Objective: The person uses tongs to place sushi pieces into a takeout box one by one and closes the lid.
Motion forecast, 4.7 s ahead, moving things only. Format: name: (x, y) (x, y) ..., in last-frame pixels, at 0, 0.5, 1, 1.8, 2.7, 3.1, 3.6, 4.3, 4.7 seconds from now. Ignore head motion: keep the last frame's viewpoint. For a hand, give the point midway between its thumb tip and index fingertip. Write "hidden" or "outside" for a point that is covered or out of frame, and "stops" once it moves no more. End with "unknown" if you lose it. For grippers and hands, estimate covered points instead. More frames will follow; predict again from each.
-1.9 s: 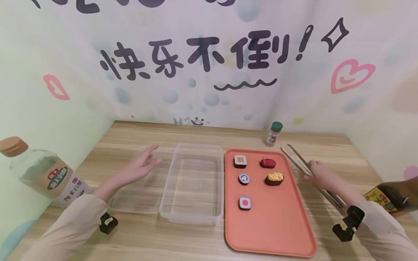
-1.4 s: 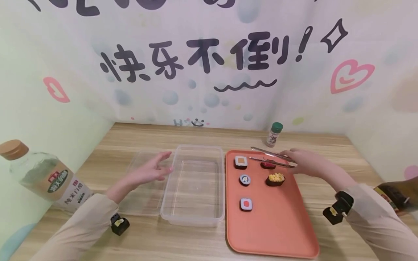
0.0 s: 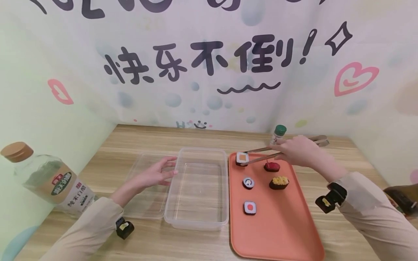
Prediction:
metal tongs: (286, 150) (278, 137) (230, 149) (240, 147) (321, 162) (317, 162) (316, 159) (264, 142) (235, 148)
square sushi roll with orange center: (242, 159) (229, 142) (196, 164) (190, 167) stops
red-topped gunkan sushi: (272, 167) (272, 167) (272, 167) (272, 167) (272, 167) (272, 167) (272, 163) (221, 151) (209, 165)
right hand: (270, 154) (261, 142) (221, 155) (227, 151) (305, 164) (301, 167) (297, 164) (250, 147) (228, 156)

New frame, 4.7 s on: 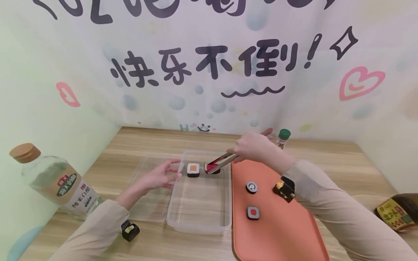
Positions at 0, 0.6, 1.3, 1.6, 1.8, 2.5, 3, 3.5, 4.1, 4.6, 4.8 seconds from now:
metal tongs: (239, 152) (236, 151) (278, 152) (299, 170) (300, 173) (299, 175) (291, 155) (238, 163) (242, 162) (311, 166) (328, 172)
small round sushi roll: (251, 188) (251, 188) (251, 188) (251, 188) (251, 188) (253, 186) (239, 163) (197, 179) (193, 187) stops
right hand: (232, 159) (235, 160) (263, 157) (286, 172) (288, 175) (287, 176) (276, 160) (226, 167) (230, 166) (296, 170) (313, 177)

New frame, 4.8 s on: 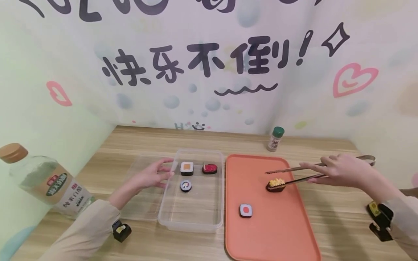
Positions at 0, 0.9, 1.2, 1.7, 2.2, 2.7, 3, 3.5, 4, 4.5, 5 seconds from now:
metal tongs: (319, 170) (319, 167) (306, 154) (266, 144) (235, 159) (236, 161) (255, 154) (289, 183) (289, 191) (290, 176) (259, 161)
yellow-topped gunkan sushi: (276, 185) (271, 176) (257, 162) (222, 155) (206, 179) (207, 182) stops
square sushi roll with red center: (246, 211) (246, 211) (246, 211) (246, 211) (246, 211) (246, 211) (246, 211) (246, 211) (245, 210) (241, 186) (212, 172)
right hand: (304, 174) (307, 168) (291, 158) (254, 149) (227, 169) (228, 169) (241, 159) (276, 186) (278, 195) (276, 179) (247, 165)

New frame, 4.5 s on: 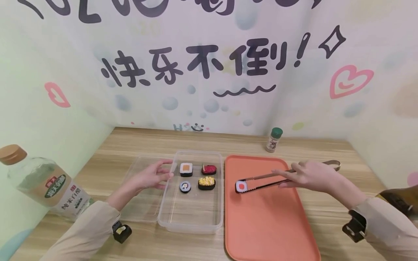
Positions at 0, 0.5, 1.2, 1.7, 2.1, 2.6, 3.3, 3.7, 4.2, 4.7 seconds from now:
metal tongs: (289, 176) (249, 161) (212, 187) (234, 176) hidden (314, 171) (317, 195) (306, 199) stops
square sushi roll with red center: (241, 186) (212, 172) (182, 209) stops
right hand: (276, 179) (247, 165) (209, 191) (243, 179) (283, 172) (311, 174) (310, 185) (307, 171) (235, 147) (157, 150)

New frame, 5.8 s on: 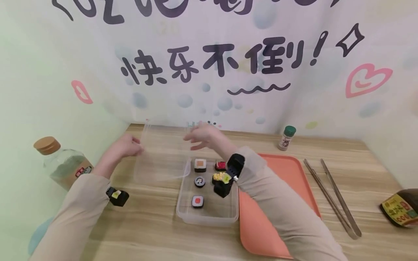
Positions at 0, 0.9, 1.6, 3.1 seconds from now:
clear plastic lid: (165, 152) (213, 149) (211, 178) (208, 185)
right hand: (186, 135) (239, 138) (235, 164) (228, 172)

